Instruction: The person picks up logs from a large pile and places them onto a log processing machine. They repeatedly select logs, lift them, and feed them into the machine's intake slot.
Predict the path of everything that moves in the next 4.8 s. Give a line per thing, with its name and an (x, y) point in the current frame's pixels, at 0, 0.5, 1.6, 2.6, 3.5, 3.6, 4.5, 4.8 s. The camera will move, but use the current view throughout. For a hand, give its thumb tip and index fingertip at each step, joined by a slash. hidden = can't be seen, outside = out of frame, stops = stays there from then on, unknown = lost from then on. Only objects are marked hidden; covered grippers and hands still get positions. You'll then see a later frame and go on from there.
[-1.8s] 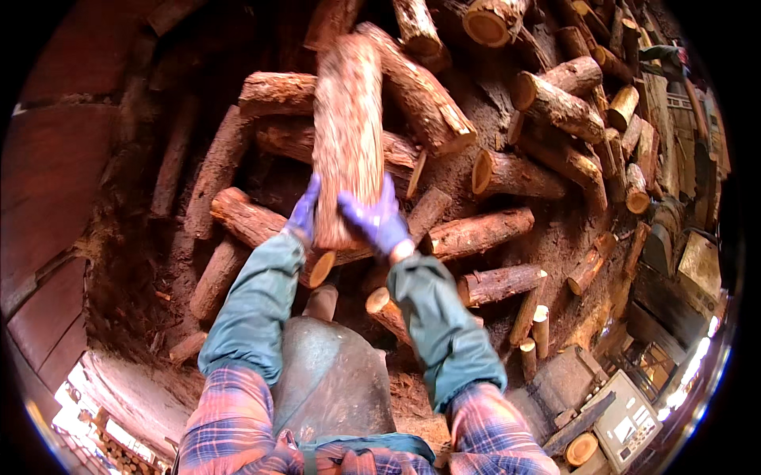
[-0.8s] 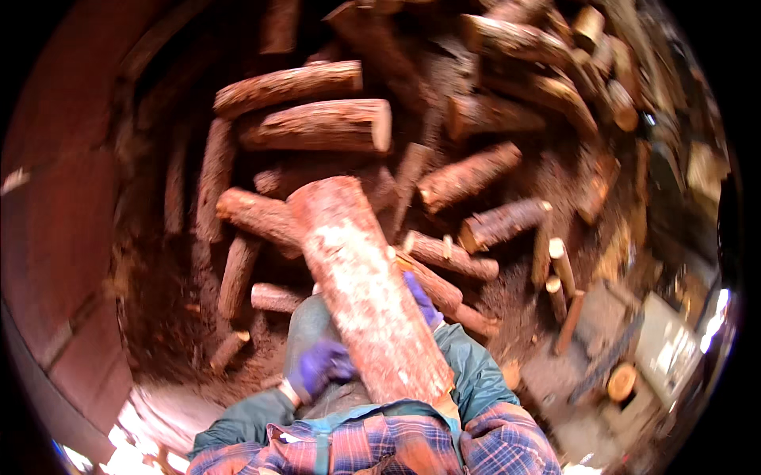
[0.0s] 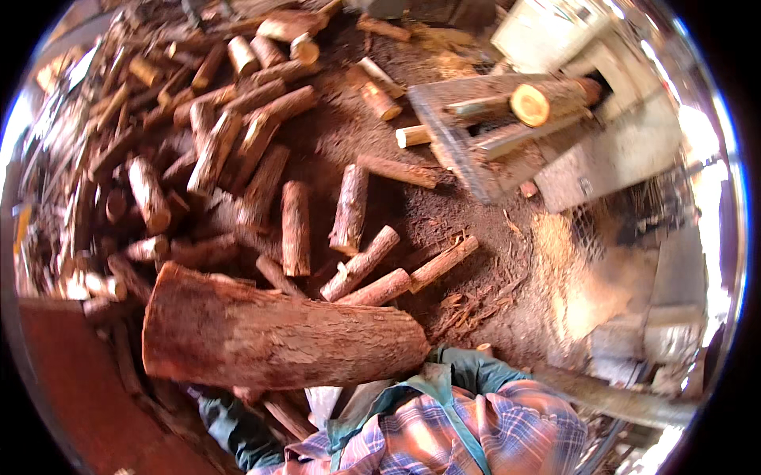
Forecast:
thick reddish log with flaky bark: (279, 335) (420, 233) (472, 121) (567, 96) stops
left hand: (248, 378)/(258, 371) (287, 259)/(282, 246) (441, 78)/(433, 72) (352, 357)/(351, 354) (410, 401)/(410, 398) (409, 410)/(411, 405) (398, 459)/(397, 454) (396, 460)/(397, 453)
right hand: (375, 326)/(352, 337) (522, 158)/(490, 162) (516, 86)/(517, 91) (549, 61)/(544, 54) (442, 261)/(436, 261) (440, 288)/(435, 290) (327, 419)/(327, 406) (305, 419)/(299, 402)

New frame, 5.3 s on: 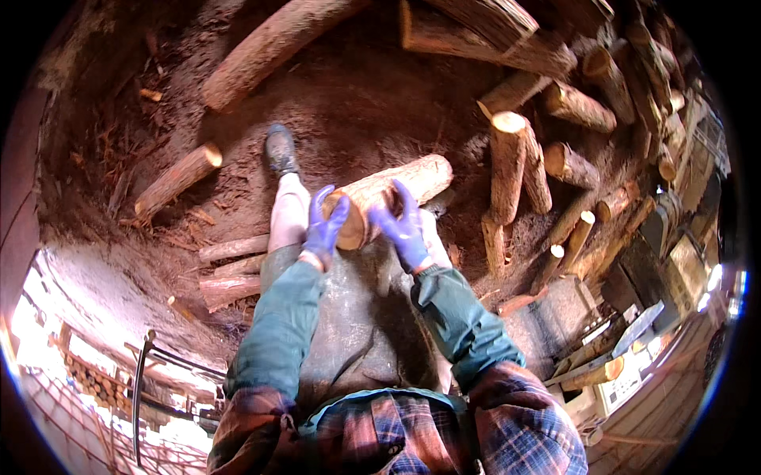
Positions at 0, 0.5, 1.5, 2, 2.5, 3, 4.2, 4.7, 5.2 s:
short orange-brown log: (390, 194) (418, 236) (637, 322) (606, 344) (599, 343) (601, 347) hidden hidden (583, 377)
dark red log with furrowed bark: (490, 17) (490, 17) (490, 17) (490, 17) (490, 17) (490, 17) outside outside (498, 80)
left hand: (345, 201)/(332, 190) (449, 337)/(448, 298) (647, 381)/(651, 371) (619, 358)/(633, 359) (616, 364)/(628, 362) (617, 369)/(626, 365) outside outside outside/(445, 13)
right hand: (376, 208)/(397, 182) (466, 232)/(443, 224) (625, 385)/(638, 359) (596, 359)/(590, 369) (597, 361)/(594, 367) (598, 361)/(597, 366) outside (506, 12)/outside (627, 202)/(584, 172)

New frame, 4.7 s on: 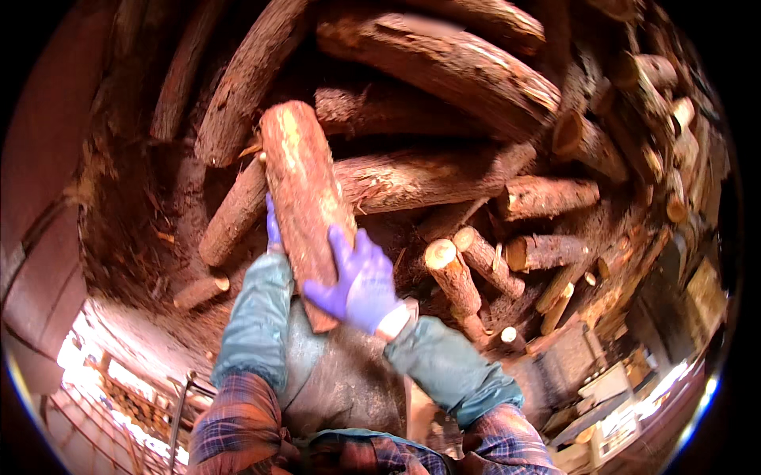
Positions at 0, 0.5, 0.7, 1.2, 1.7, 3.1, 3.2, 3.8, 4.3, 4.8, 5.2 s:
dark red log with furrowed bark: (307, 208) (356, 303) (489, 386) (602, 403) (584, 415) (581, 433) stops
smooth brown log: (234, 214) (234, 214) (234, 214) (234, 214) (234, 214) (234, 214) (234, 214) (261, 193) (289, 307) (304, 432) (527, 470)
left hand: (269, 193)/(294, 178) (284, 263)/(301, 252) (399, 316)/(404, 295) (605, 460)/(613, 444) (584, 438)/(604, 437) (213, 293)/(219, 283) (198, 275)/(206, 269) (204, 228)/(207, 225) (199, 294)/(215, 282) (117, 308)/(156, 316) (553, 474)/(531, 441)
right hand: (313, 283)/(342, 228) (420, 408)/(410, 369) (473, 452)/(457, 425) (578, 469)/(593, 455) (605, 438)/(603, 436) (379, 353)/(372, 336) (338, 309)/(333, 297) (308, 157)/(300, 153) (383, 355)/(374, 315) outside (542, 474)/(557, 466)

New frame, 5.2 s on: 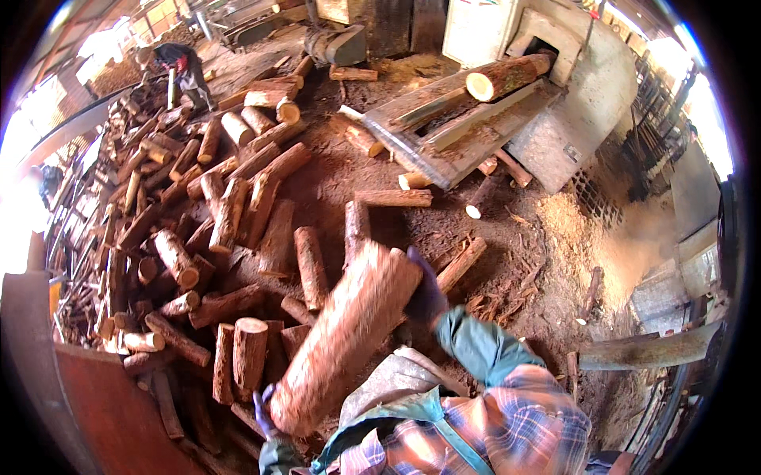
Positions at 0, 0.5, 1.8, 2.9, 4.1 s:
smooth brown log: (345, 338) (457, 77) (313, 208) stops
long rough log with a knot: (278, 428) (278, 428) (278, 428) (271, 419) (290, 399)
left hand: (249, 395)/(270, 389) (411, 123)/(398, 102) (298, 428)/(304, 429) (272, 439)/(286, 440) (298, 430)/(283, 418)
right hand: (414, 254)/(381, 259) (444, 144)/(454, 138) (430, 258)/(441, 257) (277, 415)/(286, 421) (293, 382)/(286, 389)

